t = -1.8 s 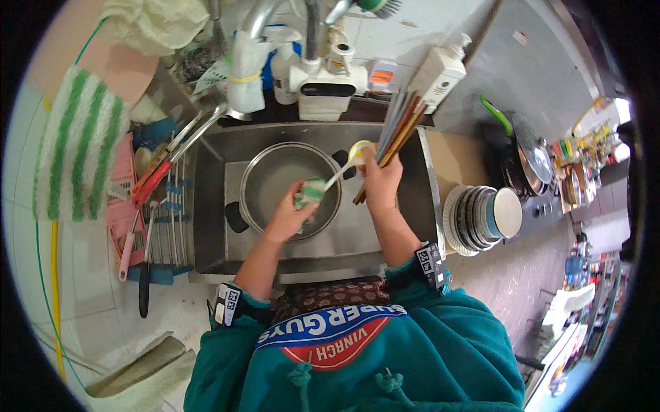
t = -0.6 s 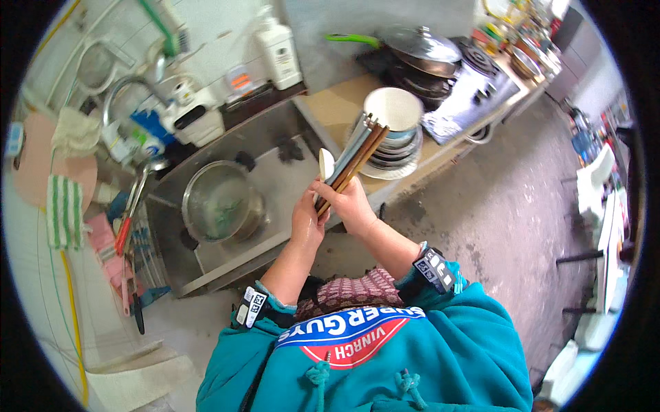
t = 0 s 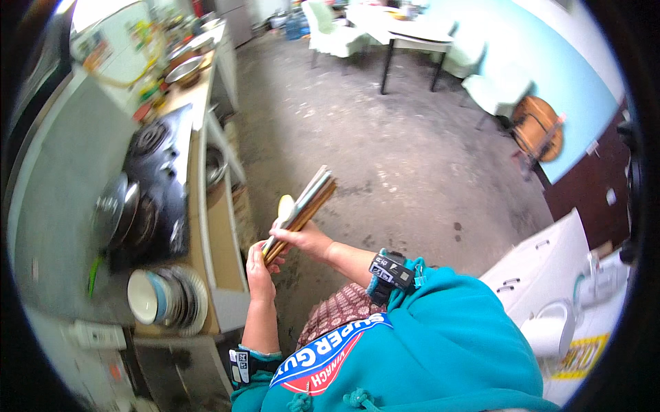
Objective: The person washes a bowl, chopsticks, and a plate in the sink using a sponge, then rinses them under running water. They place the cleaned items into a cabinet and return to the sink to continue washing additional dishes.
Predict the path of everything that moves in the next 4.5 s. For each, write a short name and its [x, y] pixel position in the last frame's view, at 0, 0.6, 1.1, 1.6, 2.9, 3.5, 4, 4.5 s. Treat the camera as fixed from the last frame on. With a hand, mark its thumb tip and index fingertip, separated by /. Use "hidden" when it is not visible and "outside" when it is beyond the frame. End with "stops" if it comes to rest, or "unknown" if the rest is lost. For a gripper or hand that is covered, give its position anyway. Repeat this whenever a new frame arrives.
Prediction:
bundle of chopsticks with a white spoon: [301, 213] [493, 184] [491, 149] [487, 118] [448, 24] [420, 3] [414, 4] [413, 4]
left hand: [256, 247]/[266, 243] [246, 223]/[244, 222] [262, 189]/[262, 189] [338, 94]/[337, 95] [356, 61]/[356, 62] [378, 75]/[376, 78] stops
right hand: [278, 233]/[276, 229] [479, 178]/[480, 180] [483, 146]/[484, 150] [479, 119]/[482, 121] [443, 29]/[444, 30] [413, 6]/[414, 8] stops

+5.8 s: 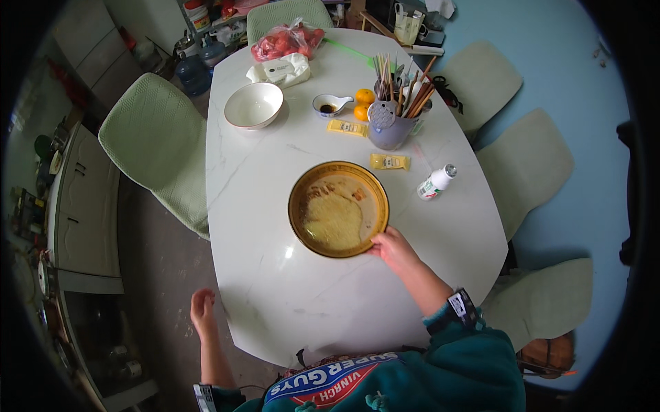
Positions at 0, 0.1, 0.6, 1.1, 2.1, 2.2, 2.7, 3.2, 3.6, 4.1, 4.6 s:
large yellow-brown bowl with food: [338, 209] [348, 234] [362, 273] [363, 273] [363, 273] [363, 273] [363, 273] [363, 273] [360, 274] [355, 250] [374, 272]
white bowl with red rim: [254, 106] [254, 106] [254, 106] [261, 147] [268, 188] [268, 188] [266, 192] [262, 285] [260, 351] outside outside
small blue-rimmed sauce dish with handle: [329, 105] [329, 105] [329, 105] [329, 105] [326, 171] [336, 192] [348, 195] [269, 309] [275, 356] outside outside
left hand: [207, 296]/[207, 290] [217, 268]/[217, 260] [267, 145]/[255, 126] [263, 184]/[259, 177] [282, 241]/[280, 233] [274, 234]/[274, 228] [256, 221]/[257, 210] [256, 314]/[248, 291] [263, 374]/[253, 359] outside outside
right hand: [374, 237]/[366, 231] [384, 264]/[377, 256] [417, 294]/[409, 284] [389, 190]/[386, 174] [342, 190]/[340, 186] [356, 191]/[357, 182] [370, 194]/[366, 185] [295, 290]/[289, 282] [389, 284]/[392, 268] [386, 280]/[374, 273] [394, 298]/[384, 294]

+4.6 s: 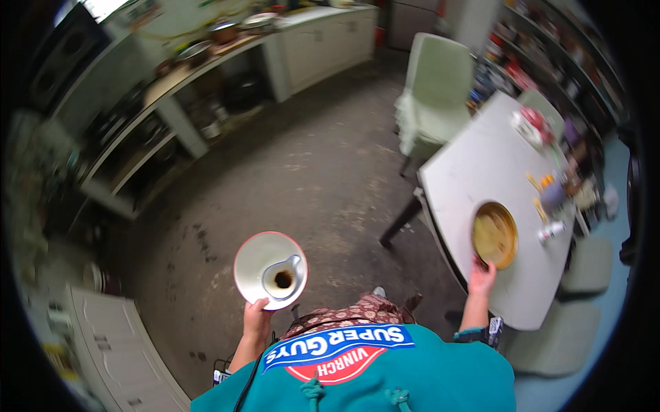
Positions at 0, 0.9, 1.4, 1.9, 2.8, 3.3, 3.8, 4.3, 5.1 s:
white bowl with red rim: [270, 270] [128, 310] [87, 281] [66, 244] [55, 213] [53, 226] [52, 220] [56, 197] [55, 188]
small blue-rimmed sauce dish with handle: [282, 278] [133, 307] [93, 281] [71, 245] [61, 198] [72, 197] [71, 202] [70, 188] [74, 190]
left hand: [264, 299]/[263, 284] [151, 330]/[149, 326] [106, 295]/[107, 297] [79, 258]/[80, 260] [65, 226]/[67, 226] [58, 239]/[60, 243] [57, 234]/[59, 237] [63, 210]/[64, 210] [69, 196]/[71, 195]
right hand: [488, 260]/[484, 254] [266, 171]/[262, 172] [160, 186]/[161, 188] [101, 197]/[101, 199] [64, 197]/[66, 197] [77, 194]/[76, 192] [76, 201]/[76, 202] [73, 187]/[74, 189] [78, 190]/[80, 189]

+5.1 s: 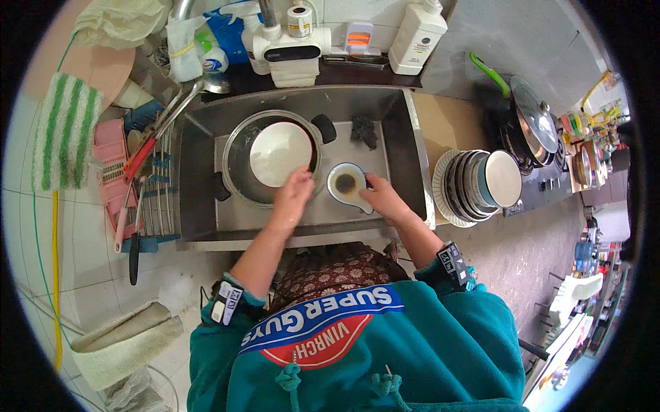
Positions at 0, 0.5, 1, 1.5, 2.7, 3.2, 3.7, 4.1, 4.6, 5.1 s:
small blue-rimmed sauce dish with handle: [348, 183] [334, 185] [343, 189] [344, 189] [343, 189] [342, 194] [342, 191] [340, 193] [343, 192] [354, 185]
left hand: [309, 183]/[301, 167] [331, 187]/[327, 173] [343, 187]/[340, 175] [339, 190]/[342, 176] [336, 188]/[336, 169] [338, 190]/[334, 173] [337, 191]/[332, 171] [337, 192]/[328, 176] [337, 190]/[333, 176] [326, 193]/[326, 191]

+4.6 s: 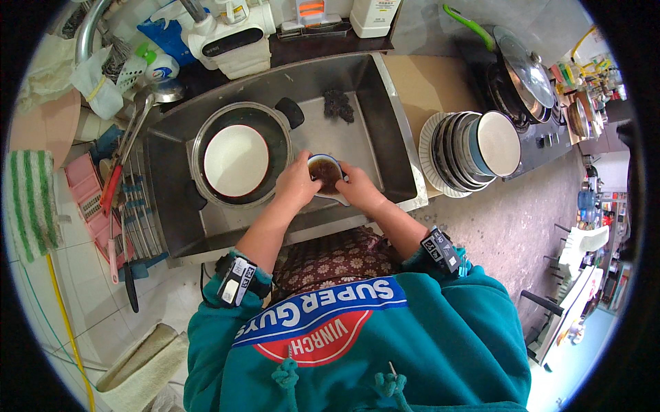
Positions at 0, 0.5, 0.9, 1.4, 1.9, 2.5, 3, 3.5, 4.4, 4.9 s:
green and white dishcloth: hidden hidden hidden hidden hidden [248, 125] [248, 125] [248, 125] [242, 150] [238, 167]
white bowl with red rim: [236, 161] [236, 161] [236, 161] [236, 161] [209, 166] [219, 168] [219, 163] [221, 157] [213, 160] [206, 165]
small blue-rimmed sauce dish with handle: [325, 175] [336, 165] [326, 150] [325, 108] [254, 155] [261, 176] [310, 145] [336, 144] stops
left hand: [317, 175]/[310, 161] [306, 179]/[307, 176] [297, 192]/[286, 170] [283, 200]/[284, 198] [265, 191]/[264, 186] [248, 196]/[250, 194] [232, 169]/[221, 152] [228, 167]/[214, 151] [263, 197]/[256, 193] [259, 195]/[253, 198]
right hand: [337, 183]/[329, 165] [347, 173]/[345, 157] [338, 157]/[337, 137] [342, 121]/[333, 94] [273, 150]/[256, 139] [272, 164]/[270, 160] [331, 143]/[321, 134] [342, 132]/[340, 118] [282, 168]/[285, 164] [252, 164]/[252, 161]

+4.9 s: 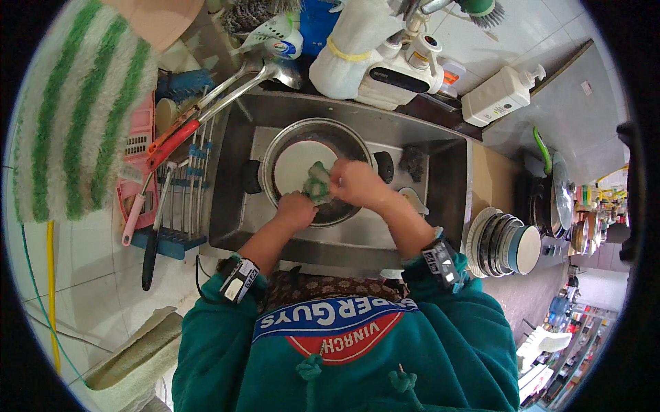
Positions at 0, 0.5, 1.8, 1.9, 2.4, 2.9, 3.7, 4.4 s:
green and white dishcloth: [318, 182] [321, 166] [331, 172] [327, 155] [333, 179] [306, 176] [311, 159] [328, 159]
white bowl with red rim: [304, 172] [308, 170] [317, 172] [317, 171] [324, 172] stops
left hand: [315, 213]/[305, 212] [305, 201]/[303, 187] [291, 166]/[292, 169] [293, 166]/[293, 168] stops
right hand: [336, 187]/[336, 183] [326, 194]/[320, 181] [339, 197]/[332, 190] [335, 184]/[328, 175] [299, 176]/[298, 159] [305, 187]/[301, 174] [314, 173]/[310, 157] [338, 168]/[329, 156]

